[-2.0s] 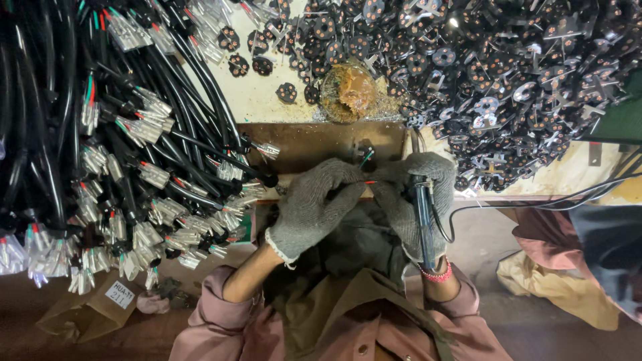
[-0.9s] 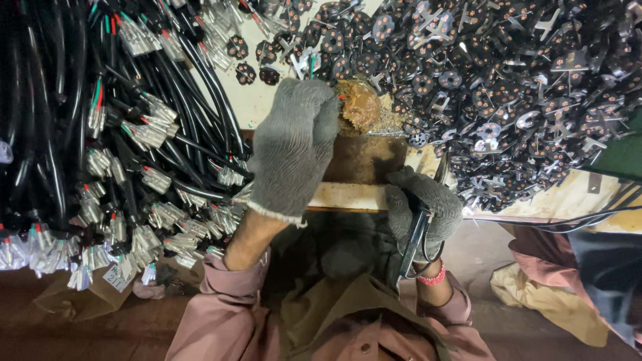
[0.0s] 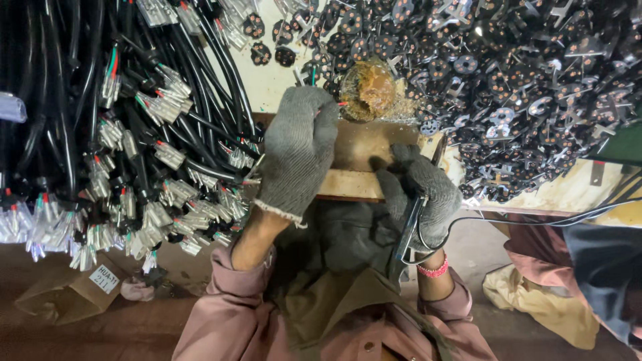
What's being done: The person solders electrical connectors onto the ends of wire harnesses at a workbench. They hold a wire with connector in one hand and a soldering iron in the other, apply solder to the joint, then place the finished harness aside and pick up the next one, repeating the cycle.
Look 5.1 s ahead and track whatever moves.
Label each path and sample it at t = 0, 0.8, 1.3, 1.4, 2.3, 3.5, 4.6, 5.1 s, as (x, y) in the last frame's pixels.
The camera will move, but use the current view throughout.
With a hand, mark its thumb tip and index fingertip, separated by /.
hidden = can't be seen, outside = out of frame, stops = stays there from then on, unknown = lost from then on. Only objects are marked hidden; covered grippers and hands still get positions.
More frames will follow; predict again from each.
blue-handled soldering iron: (417, 206) (416, 204) (412, 202) (411, 205) (409, 200) (407, 227) stops
black wire harness with round connector: (323, 100) (353, 171) (368, 172) (371, 170) (371, 163) stops
left hand: (327, 111)/(326, 108) (350, 183)/(348, 177) (357, 184)/(363, 170) (364, 175)/(363, 160) (366, 170)/(365, 157) (366, 187)/(369, 166) stops
right hand: (385, 173)/(397, 162) (383, 179)/(395, 168) (385, 170)/(387, 157) (388, 169)/(391, 155) (379, 177)/(391, 158) (385, 218)/(395, 200) (383, 210)/(395, 195) (381, 212)/(392, 197)

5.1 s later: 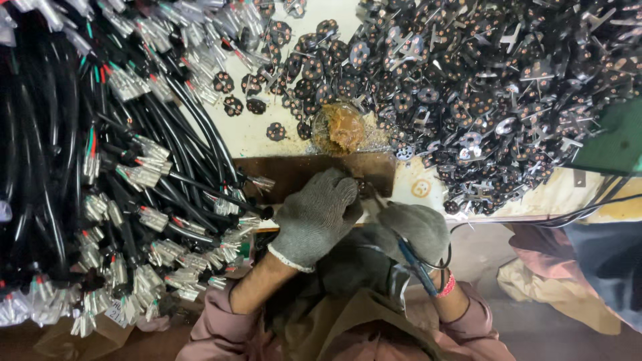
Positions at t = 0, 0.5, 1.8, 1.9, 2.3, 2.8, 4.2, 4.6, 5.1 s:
blue-handled soldering iron: (399, 239) (454, 228) (363, 233) (380, 227) (419, 225) (386, 218) (427, 203) (432, 225) (388, 238)
black wire harness with round connector: (359, 188) (351, 186) (340, 181) (338, 183) (360, 188) (327, 190) hidden hidden hidden
black wire harness with red and green leads: hidden hidden hidden hidden hidden hidden (183, 101) (115, 277) (349, 218)
left hand: (354, 205)/(351, 192) (349, 200)/(345, 188) (339, 198)/(333, 188) (335, 192)/(334, 187) (356, 200)/(348, 193) (318, 210)/(312, 184) (221, 154)/(216, 141) (205, 341)/(190, 315) (338, 244)/(339, 221)
right hand: (373, 230)/(381, 216) (414, 214)/(418, 209) (360, 207)/(353, 189) (369, 199)/(363, 185) (405, 223)/(405, 209) (366, 202)/(377, 185) (404, 176)/(423, 173) (419, 196)/(425, 185) (364, 229)/(372, 210)

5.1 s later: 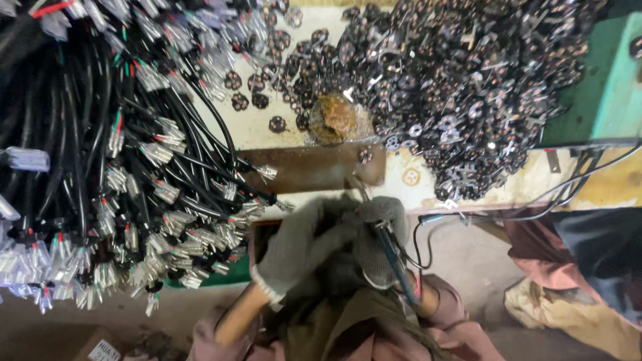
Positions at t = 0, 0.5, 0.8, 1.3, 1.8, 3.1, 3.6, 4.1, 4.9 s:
blue-handled soldering iron: (384, 233) (411, 222) (410, 229) (390, 238) (416, 227) hidden hidden hidden hidden
black wire harness with red and green leads: (346, 213) (350, 212) (338, 205) (342, 213) (356, 222) (337, 184) (341, 182) stops
left hand: (337, 237)/(337, 217) (338, 219)/(340, 208) (338, 211)/(337, 199) (338, 219)/(339, 212) (352, 228)/(351, 221) (340, 184)/(334, 182) (342, 184)/(335, 184) (341, 191)/(335, 188) (346, 202)/(340, 195)
right hand: (361, 225)/(368, 207) (373, 217)/(387, 206) (374, 218)/(379, 201) (356, 219)/(365, 207) (374, 224)/(390, 202) unknown

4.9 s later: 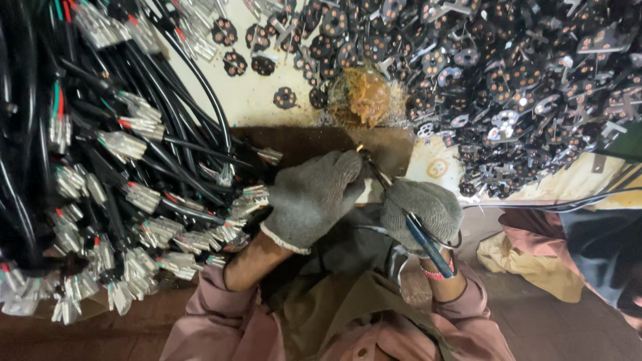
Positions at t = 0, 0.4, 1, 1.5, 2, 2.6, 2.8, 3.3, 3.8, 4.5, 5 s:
blue-handled soldering iron: hidden hidden (397, 216) (404, 213) (406, 217) (442, 239) (458, 241) (396, 200) (408, 208) (420, 196) (412, 216)
black wire harness with red and green leads: (359, 160) (359, 156) (360, 159) (360, 157) (359, 159) (355, 167) (359, 165) (360, 168) (343, 170) (349, 171) (343, 184)
round black connector with metal tab: (364, 154) (364, 154) (364, 154) (364, 154) (364, 154) (364, 154) (364, 154) (364, 154) (348, 163) (348, 155) (343, 157)
left hand: (359, 182)/(353, 174) (358, 176)/(357, 160) (360, 180)/(354, 170) (360, 178)/(356, 167) (356, 178)/(350, 173) (354, 177)/(347, 175) (359, 175)/(351, 174) (362, 180)/(354, 177) (345, 174)/(344, 165) (345, 196)/(349, 182) (341, 203)/(341, 197)

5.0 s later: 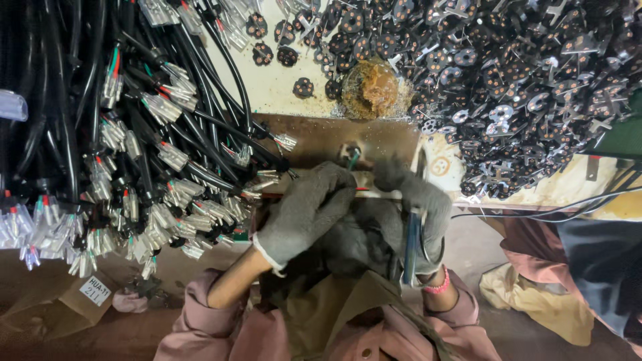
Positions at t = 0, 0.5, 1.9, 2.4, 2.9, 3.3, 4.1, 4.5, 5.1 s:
blue-handled soldering iron: (415, 216) (432, 201) (409, 203) (406, 204) (409, 204) (410, 205) (415, 197) (408, 226) (398, 228)
black wire harness with red and green leads: (351, 180) (363, 183) (364, 188) (367, 184) (370, 172) (367, 167) stops
round black connector with metal tab: (352, 152) (366, 158) (369, 164) (378, 160) stops
left hand: (348, 198)/(349, 193) (365, 198)/(362, 195) (369, 199)/(366, 194) (363, 190)/(362, 179) (364, 186)/(368, 172) (368, 178)/(367, 168) (364, 174)/(363, 158) (367, 174)/(364, 161) (370, 183)/(362, 170)
right hand: (396, 211)/(389, 188) (391, 182)/(417, 168) (381, 182)/(386, 157) (381, 181)/(391, 163) (387, 181)/(392, 163) (384, 183)/(389, 162) (380, 179)/(388, 161) (391, 217)/(397, 199) (382, 224)/(387, 208)

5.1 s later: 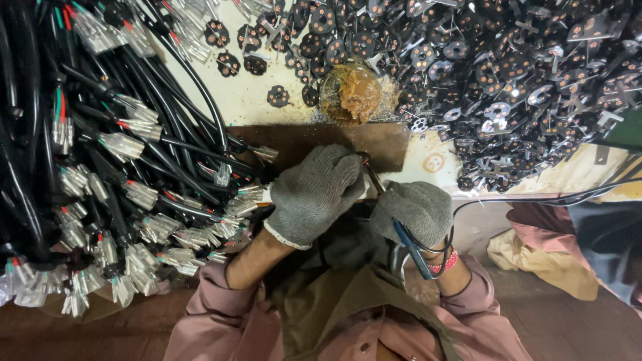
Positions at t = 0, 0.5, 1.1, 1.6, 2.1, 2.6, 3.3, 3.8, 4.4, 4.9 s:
blue-handled soldering iron: (395, 219) (405, 211) (406, 212) (406, 214) (397, 217) (400, 212) (448, 208) (437, 164) (415, 194) (460, 192)
black wire harness with red and green leads: (361, 160) (361, 157) (361, 158) (361, 159) (361, 160) (360, 158) (362, 160) (342, 160) stops
round black connector with metal tab: (363, 157) (363, 157) (363, 157) (363, 157) (363, 157) (363, 157) (365, 158) (345, 160) stops
left hand: (362, 178)/(353, 167) (360, 171)/(356, 157) (359, 173)/(355, 160) (363, 179)/(353, 167) (367, 174)/(354, 166) (366, 178)/(354, 165) (356, 167)/(351, 162) (343, 166)/(337, 164) (340, 162)/(334, 165) (342, 160)/(334, 162)
right hand: (380, 214)/(383, 199) (382, 204)/(393, 188) (383, 203)/(394, 187) (387, 212)/(393, 193) (378, 214)/(385, 199) (379, 211)/(388, 193) (409, 185)/(424, 175) (409, 133)/(417, 134) (391, 152)/(409, 142) (438, 175)/(450, 153)

